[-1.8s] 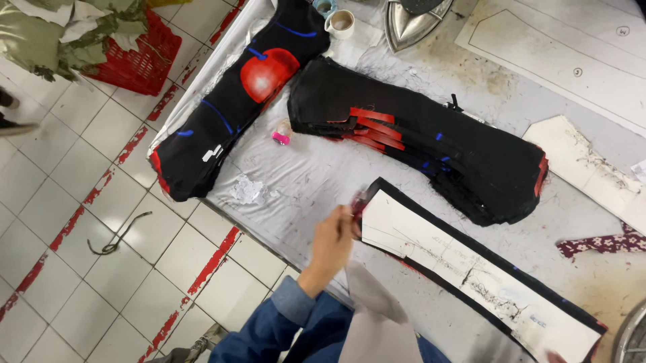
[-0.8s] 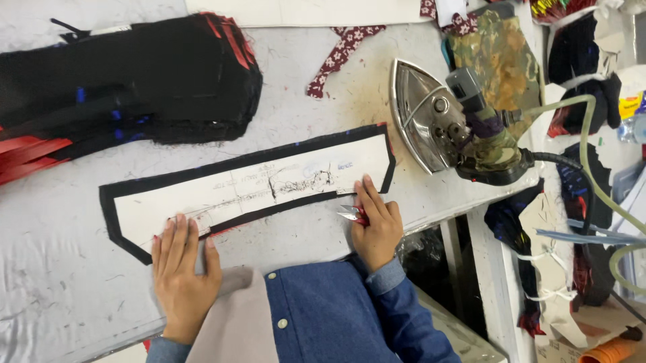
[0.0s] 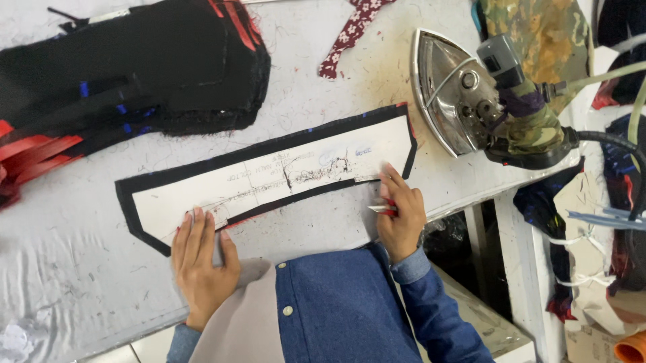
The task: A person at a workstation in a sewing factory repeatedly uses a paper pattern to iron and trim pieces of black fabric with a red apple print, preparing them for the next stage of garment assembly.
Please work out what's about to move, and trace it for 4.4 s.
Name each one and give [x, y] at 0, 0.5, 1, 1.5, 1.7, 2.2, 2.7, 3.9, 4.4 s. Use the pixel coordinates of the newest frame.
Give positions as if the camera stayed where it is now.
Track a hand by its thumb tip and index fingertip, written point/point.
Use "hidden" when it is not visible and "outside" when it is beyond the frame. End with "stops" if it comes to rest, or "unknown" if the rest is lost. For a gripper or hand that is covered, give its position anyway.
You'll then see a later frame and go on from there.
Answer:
white paper collar pattern: [275, 173] [278, 176] [275, 171] [275, 169] [273, 173] [271, 175] [269, 176] [261, 176] [255, 174]
black apple-print fabric piece: [268, 144] [276, 144] [273, 139] [271, 137] [270, 141] [265, 145] [260, 148] [252, 147] [246, 148]
red thread snips: [387, 209] [373, 212] [349, 205] [348, 203] [348, 204] [364, 218] [246, 252] [240, 241] [243, 246]
left hand: [219, 238]/[212, 221] [338, 209]/[339, 174] [342, 209]/[348, 179] [341, 205]/[348, 175] [342, 207]/[348, 177] [336, 233]/[348, 212] [211, 256]/[204, 235] [209, 254]/[203, 230] [188, 257]/[185, 238]
right hand: [392, 195]/[384, 180] [386, 207]/[362, 223] [359, 196]/[345, 222] [355, 192]/[347, 219] [355, 193]/[346, 219] [371, 217]/[351, 239] [245, 250]/[236, 282] [230, 238]/[225, 269] [229, 247]/[229, 273]

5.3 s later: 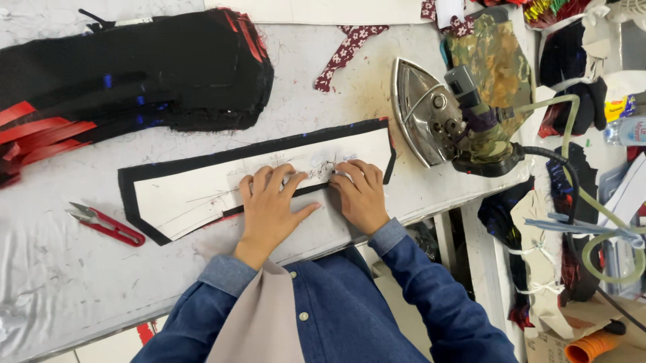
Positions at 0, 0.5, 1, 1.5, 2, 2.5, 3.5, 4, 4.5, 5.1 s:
white paper collar pattern: [262, 175] [265, 182] [265, 179] [266, 179] [261, 179] [261, 180] [250, 182] [243, 183] [242, 187] [228, 175]
black apple-print fabric piece: [258, 148] [256, 152] [254, 153] [257, 154] [251, 156] [250, 157] [244, 160] [233, 162] stops
steam iron with hose: [451, 119] [444, 117] [397, 190] [356, 193] [369, 183] [369, 206] [329, 198] [343, 166] [307, 217] [265, 204]
left hand: [316, 209]/[304, 183] [315, 192]/[300, 182] [318, 189]/[301, 183] [287, 214]/[255, 187] [261, 204]/[247, 193] [264, 203]/[247, 194] [241, 219]/[212, 218] [216, 222]/[206, 215] [213, 220]/[205, 215] [156, 232]/[159, 218]
right hand: [335, 186]/[334, 186] [447, 77]/[459, 81] [394, 224]/[382, 201] [338, 223]/[335, 197] [345, 186]/[358, 167] [351, 234]/[355, 209] [313, 224]/[318, 198] [329, 163]/[337, 149] [295, 252]/[292, 224] [240, 240]/[251, 209]

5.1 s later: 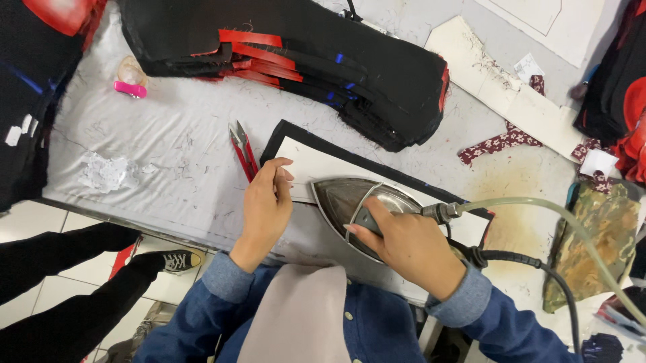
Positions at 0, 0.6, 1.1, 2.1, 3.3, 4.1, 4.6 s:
white paper collar pattern: [368, 175] [371, 194] [378, 194] [421, 279] [301, 237] stops
black apple-print fabric piece: [380, 168] [380, 172] [390, 173] [418, 211] outside outside outside
steam iron with hose: [378, 217] [493, 255] [540, 230] stops
left hand: [284, 182]/[294, 173] [332, 198]/[323, 177] [277, 207]/[284, 172] [354, 199]/[337, 200] [146, 166]/[146, 151] [1, 150]/outside [8, 132]/[9, 135]
right hand: [356, 235]/[371, 215] [513, 253]/[519, 256] [403, 213]/[419, 199] [369, 273]/[359, 240] [243, 117]/[221, 95] [132, 131]/[97, 81] [192, 179]/[177, 171]

